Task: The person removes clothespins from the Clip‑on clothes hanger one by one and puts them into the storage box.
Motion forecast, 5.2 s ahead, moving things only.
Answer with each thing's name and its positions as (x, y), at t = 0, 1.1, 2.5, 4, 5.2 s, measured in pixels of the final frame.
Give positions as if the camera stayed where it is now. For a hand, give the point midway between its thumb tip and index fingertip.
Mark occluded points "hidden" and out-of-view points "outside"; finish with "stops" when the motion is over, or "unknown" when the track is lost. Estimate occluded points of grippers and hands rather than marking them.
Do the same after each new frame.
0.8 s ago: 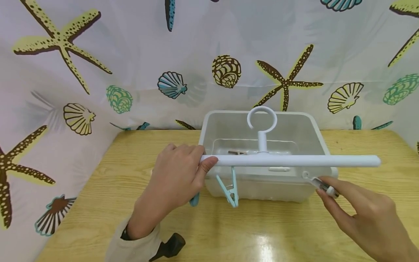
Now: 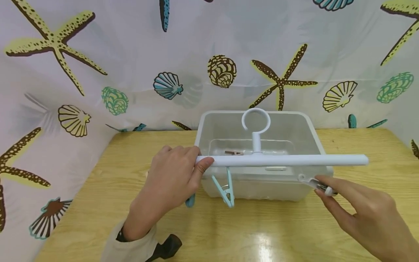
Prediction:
white clip-on clothes hanger: (258, 159) (255, 155) (250, 153) (254, 159) (255, 159)
gray clothespin: (321, 186) (327, 190) (344, 136) (257, 159) (257, 159)
mint green clothespin: (227, 191) (223, 187) (219, 184) (224, 189) (224, 189)
dark teal clothespin: (190, 201) (187, 197) (184, 194) (188, 198) (188, 198)
right hand: (296, 182) (301, 182) (313, 132) (270, 112) (279, 137)

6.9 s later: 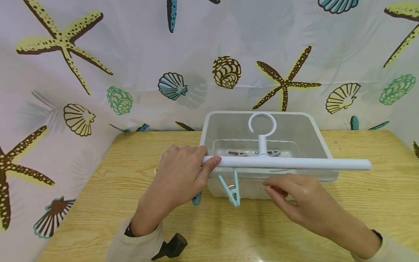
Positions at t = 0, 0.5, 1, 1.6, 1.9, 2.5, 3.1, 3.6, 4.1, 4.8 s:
white clip-on clothes hanger: (263, 162) (265, 163) (268, 166) (269, 163) (271, 158) (270, 154) (271, 154) (283, 174) (285, 168) (291, 168)
mint green clothespin: (233, 190) (234, 192) (237, 192) (242, 192) (245, 186) (244, 185) (246, 181) (256, 195) (259, 190) (267, 190)
dark teal clothespin: (196, 199) (199, 200) (202, 203) (206, 202) (210, 202) (213, 206) (221, 208) (215, 213) (226, 217) (239, 225)
left hand: (199, 162) (201, 162) (204, 165) (205, 165) (206, 165) (205, 166) (210, 169) (216, 173) (221, 175) (229, 182)
right hand: (249, 185) (227, 191) (220, 193) (220, 183) (223, 185) (228, 184) (233, 185) (238, 196) (245, 192) (260, 198)

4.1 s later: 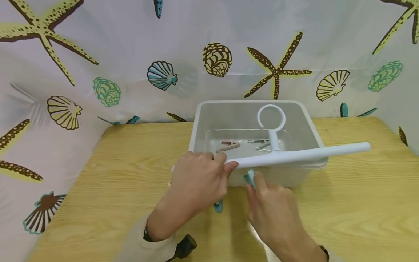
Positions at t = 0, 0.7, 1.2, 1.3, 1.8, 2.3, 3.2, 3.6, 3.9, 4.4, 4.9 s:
white clip-on clothes hanger: (276, 156) (282, 156) (291, 152) (288, 156) (288, 159) (273, 147) (274, 155) (274, 156) (274, 158) stops
mint green clothespin: (250, 179) (258, 179) (256, 184) (258, 182) (258, 180) (250, 196) (255, 179) (257, 181) (264, 171) (279, 148) (305, 123)
dark teal clothespin: (218, 206) (230, 214) (219, 200) (217, 199) (215, 199) (206, 191) (207, 195) (205, 196) stops
left hand: (212, 165) (221, 172) (217, 160) (217, 159) (217, 160) (207, 153) (208, 157) (208, 158) stops
right hand: (237, 181) (252, 186) (242, 178) (242, 176) (241, 177) (236, 185) (240, 176) (240, 174) (248, 169) (260, 147) (285, 126)

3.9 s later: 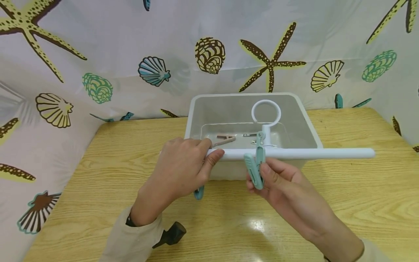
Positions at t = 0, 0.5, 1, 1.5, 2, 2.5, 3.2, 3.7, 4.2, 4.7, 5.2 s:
white clip-on clothes hanger: (267, 153) (266, 154) (265, 155) (265, 156) (264, 156) (262, 156) (257, 146) (259, 151) (260, 147) (262, 141) (264, 141)
mint green clothespin: (255, 167) (270, 144) (296, 118) (301, 106) (302, 120) hidden hidden hidden hidden (249, 152) (249, 152)
dark teal clothespin: (198, 193) (197, 194) (196, 195) (196, 195) (195, 195) (195, 194) (187, 188) (190, 178) (187, 164) (188, 156) (191, 156)
beige clothespin: hidden hidden hidden hidden hidden hidden hidden hidden (159, 160) (160, 150) (161, 152)
left hand: (201, 155) (200, 155) (198, 156) (198, 157) (197, 157) (196, 156) (189, 151) (180, 146) (178, 172) (180, 159) (184, 155)
right hand: (240, 165) (252, 143) (277, 121) (280, 110) (274, 105) (269, 106) (283, 147) (290, 157) (291, 154) (294, 151) (295, 151)

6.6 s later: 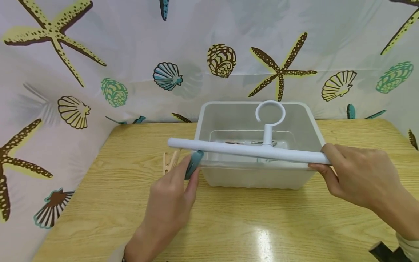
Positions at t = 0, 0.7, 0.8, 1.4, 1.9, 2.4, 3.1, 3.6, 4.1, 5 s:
white clip-on clothes hanger: (267, 151) (267, 156) (268, 156) (268, 153) (275, 150) (279, 155) (282, 157) (286, 171) (287, 165) (294, 152)
dark teal clothespin: (193, 164) (185, 171) (184, 172) (181, 171) (171, 167) (170, 161) (169, 150) (169, 146) (175, 138) (202, 127)
beige clothespin: (170, 164) (165, 168) (163, 168) (163, 164) (172, 155) (180, 168) (180, 170) (170, 208) (184, 195) (194, 180)
left hand: (187, 161) (180, 167) (179, 166) (176, 170) (168, 167) (166, 161) (166, 150) (165, 146) (171, 140) (195, 129)
right hand: (302, 161) (301, 160) (302, 160) (303, 157) (309, 157) (312, 159) (315, 163) (316, 165) (318, 157) (330, 137)

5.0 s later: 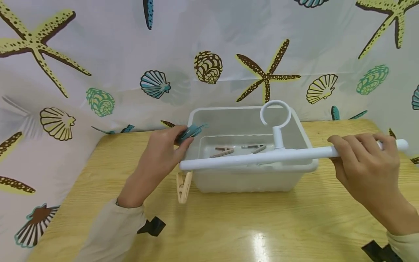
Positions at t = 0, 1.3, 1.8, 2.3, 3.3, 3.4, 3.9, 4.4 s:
white clip-on clothes hanger: (280, 155) (291, 148) (289, 149) (286, 149) stops
dark teal clothespin: (189, 133) (208, 129) (220, 164) stops
beige clothespin: (183, 187) (188, 177) (186, 179) (184, 179) (183, 178) (183, 179) (190, 184) (185, 183)
left hand: (183, 135) (198, 131) (199, 125) (173, 136) (168, 172) (171, 173) (183, 176) (183, 176)
right hand: (313, 139) (325, 138) (324, 137) (321, 138) (319, 137) (319, 137) stops

